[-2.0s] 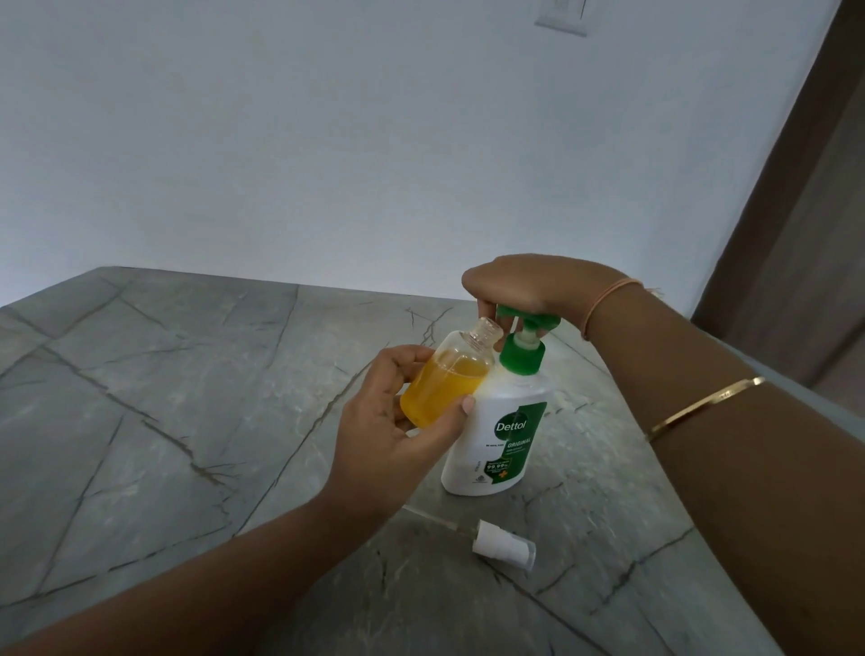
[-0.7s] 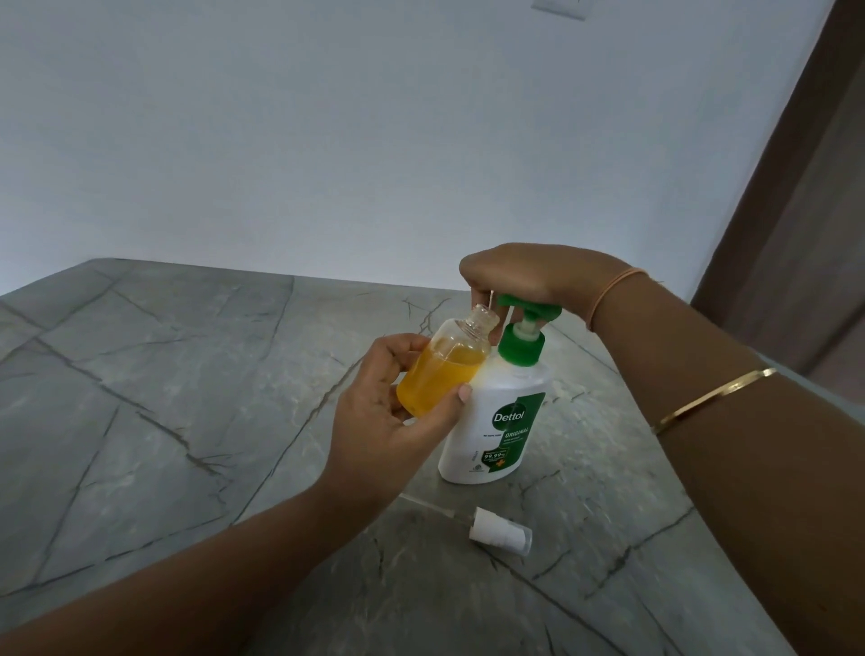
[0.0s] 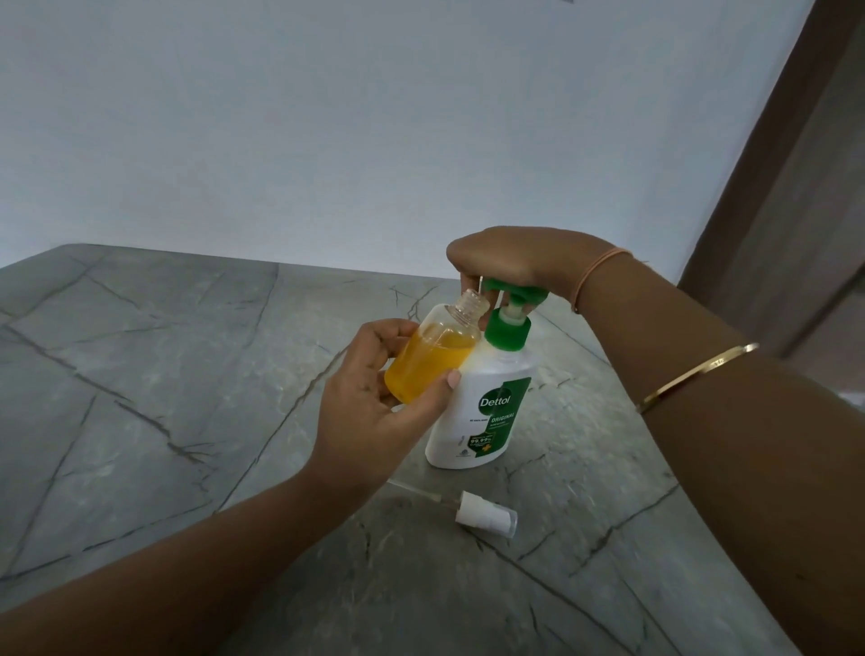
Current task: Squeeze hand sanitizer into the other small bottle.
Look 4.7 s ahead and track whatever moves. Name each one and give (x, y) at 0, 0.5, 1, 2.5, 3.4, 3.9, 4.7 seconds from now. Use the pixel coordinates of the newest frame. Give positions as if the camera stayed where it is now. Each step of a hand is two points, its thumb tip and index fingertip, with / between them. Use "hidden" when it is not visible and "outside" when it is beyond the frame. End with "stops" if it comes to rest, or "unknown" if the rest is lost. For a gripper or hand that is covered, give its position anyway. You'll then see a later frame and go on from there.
right hand: (458, 267)/(464, 309) (453, 276)/(461, 298) (455, 283)/(467, 305) (452, 281)/(463, 304) (455, 271)/(459, 309) (453, 274)/(460, 291) (454, 270)/(462, 297)

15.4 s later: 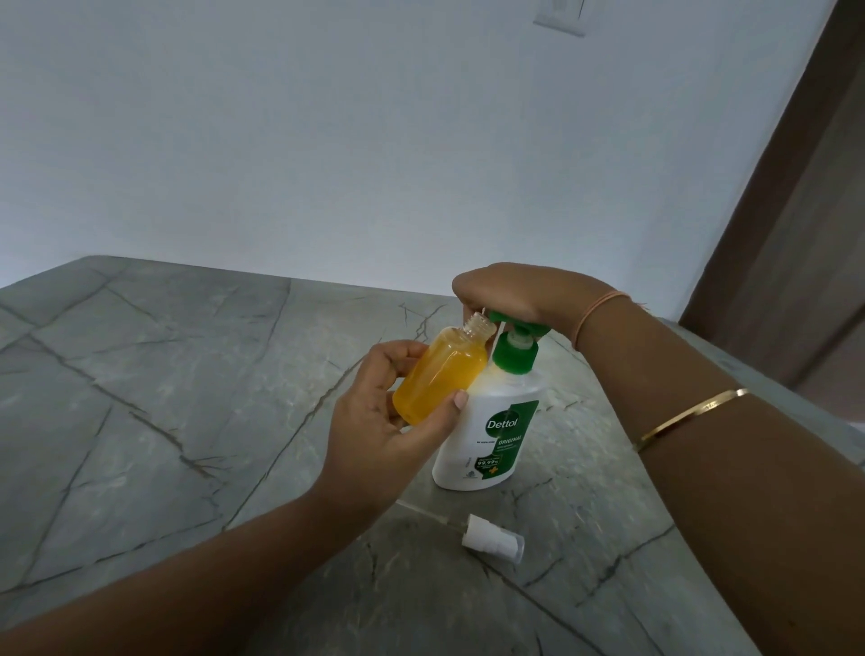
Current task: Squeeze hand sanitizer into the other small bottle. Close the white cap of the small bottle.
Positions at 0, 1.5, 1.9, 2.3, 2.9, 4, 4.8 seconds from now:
small clear bottle of yellow liquid: (441, 375) (439, 375) (439, 374) (439, 372) (438, 379) (393, 417) (391, 448)
left hand: (462, 393)/(432, 351) (459, 394)/(430, 349) (459, 391)/(430, 351) (465, 391)/(429, 351) (461, 394)/(429, 356) (413, 436)/(392, 391) (415, 448)/(379, 398)
right hand: (461, 294)/(472, 323) (460, 289)/(470, 326) (461, 297)/(472, 315) (465, 288)/(471, 326) (467, 285)/(465, 323) (550, 232)/(545, 279) (480, 529)/(478, 501)

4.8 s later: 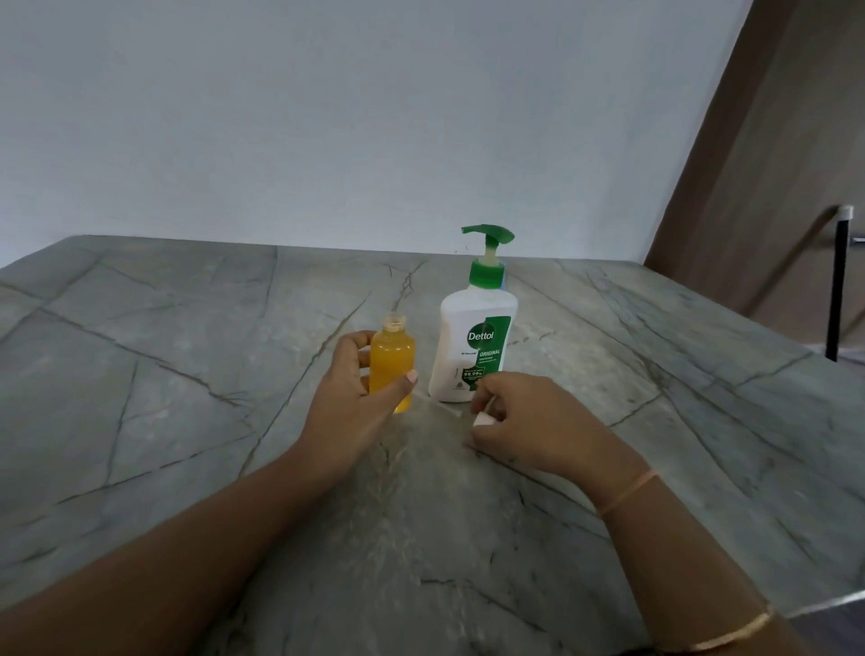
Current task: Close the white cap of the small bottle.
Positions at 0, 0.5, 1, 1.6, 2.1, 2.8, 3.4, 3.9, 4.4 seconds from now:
small clear bottle of yellow liquid: (392, 365) (398, 382) (401, 384) stops
white spray cap with tube: (485, 422) (495, 358) (441, 283) (403, 316) (405, 327) stops
left hand: (412, 363)/(378, 327) (421, 379)/(385, 340) (427, 384)/(391, 339) (425, 380)/(390, 337) (425, 381)/(395, 342) (426, 382)/(394, 340) stops
right hand: (470, 423)/(467, 404) (460, 357)/(472, 347) (410, 298)/(413, 265) (387, 317)/(378, 280) (399, 315)/(396, 275) (399, 327)/(380, 288) (383, 325)/(390, 302) (377, 328)/(399, 315) (367, 326)/(406, 321)

